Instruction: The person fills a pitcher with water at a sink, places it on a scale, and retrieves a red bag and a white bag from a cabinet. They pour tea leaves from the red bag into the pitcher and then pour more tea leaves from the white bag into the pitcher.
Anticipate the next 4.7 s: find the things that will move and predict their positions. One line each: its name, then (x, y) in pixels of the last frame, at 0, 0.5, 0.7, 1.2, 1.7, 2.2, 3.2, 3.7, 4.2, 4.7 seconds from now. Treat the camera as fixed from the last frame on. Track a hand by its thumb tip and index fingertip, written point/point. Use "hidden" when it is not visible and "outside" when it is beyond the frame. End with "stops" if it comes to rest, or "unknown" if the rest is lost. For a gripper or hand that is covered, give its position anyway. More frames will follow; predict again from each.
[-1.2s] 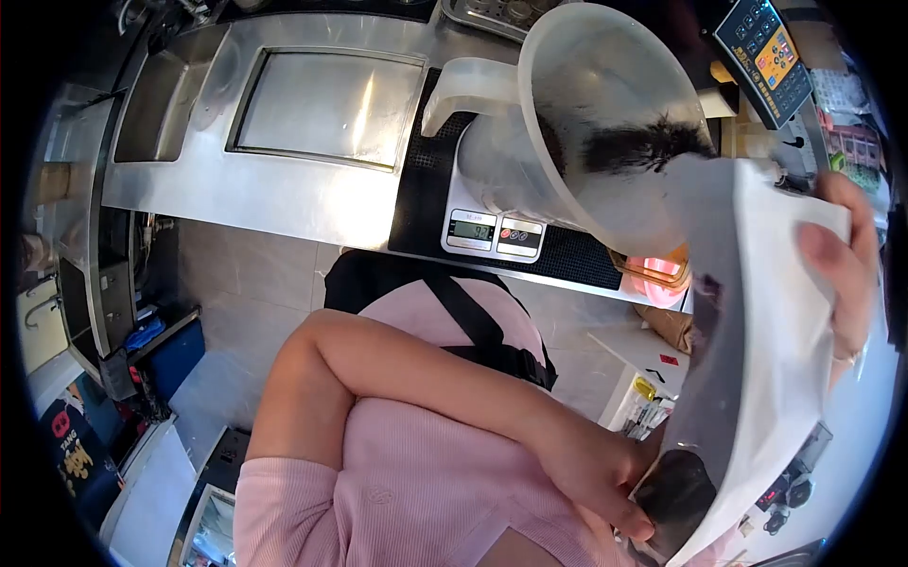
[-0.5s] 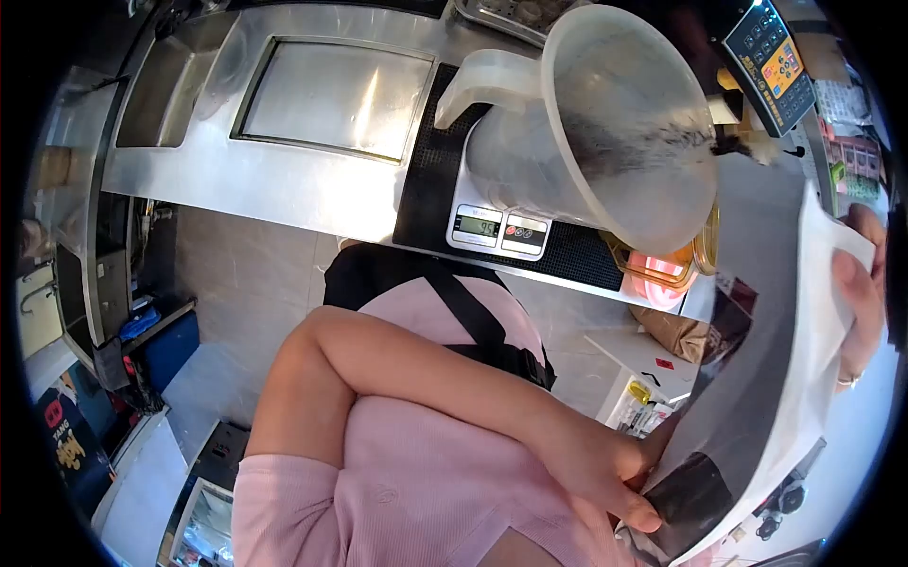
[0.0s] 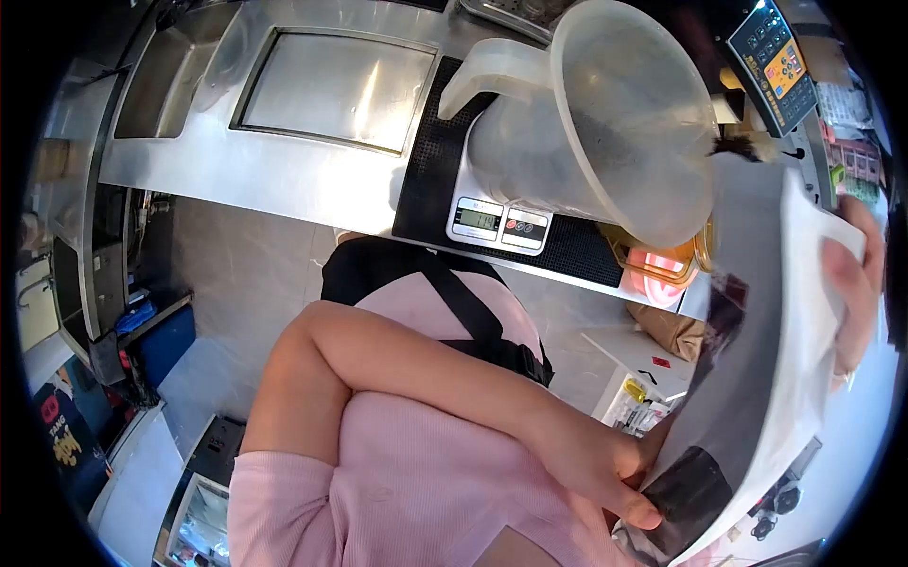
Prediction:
white tea leaf bag: (755, 354) (762, 355) (774, 352) (770, 336) (778, 338) (790, 346) (438, 354) (262, 252) (376, 256) (386, 240)
left hand: (652, 519)/(646, 515) (647, 515)/(632, 516) (647, 518)/(625, 512) (653, 507)/(673, 437) (652, 508)/(675, 419) (639, 477)/(683, 366) (345, 313)/(410, 311) (209, 234)/(222, 178) (315, 240)/(322, 238) (298, 245)/(313, 243)
right hand: (815, 232)/(808, 189) (849, 257)/(862, 283) (857, 242)/(864, 262) (855, 244)/(855, 231) unknown

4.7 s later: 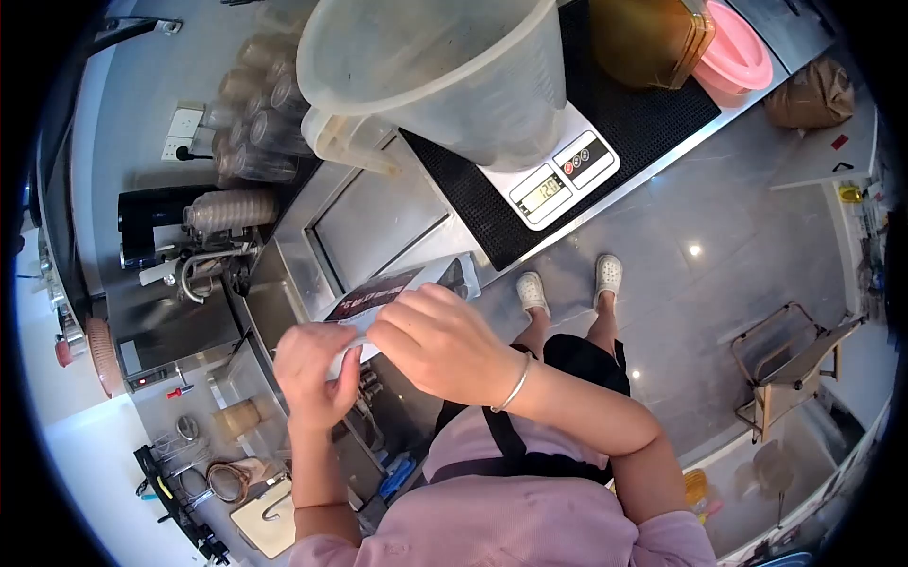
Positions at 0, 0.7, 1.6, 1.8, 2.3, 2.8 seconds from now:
white tea leaf bag: (397, 293) (433, 291) (395, 313) (385, 313) (309, 324) (282, 275)
large translucent plastic pitcher: (447, 68) (447, 68) (447, 68) (447, 68) (447, 68) (755, 232)
left hand: (347, 345)/(345, 337) (333, 356)/(332, 343) (291, 351)/(284, 346) (279, 354)/(275, 351) (259, 353)/(255, 346) (221, 285)/(220, 275)
right hand: (394, 349)/(388, 337) (357, 354)/(364, 351) (303, 349)/(307, 343) (302, 353)/(301, 347) outside/(593, 28) (860, 340)/(841, 270)

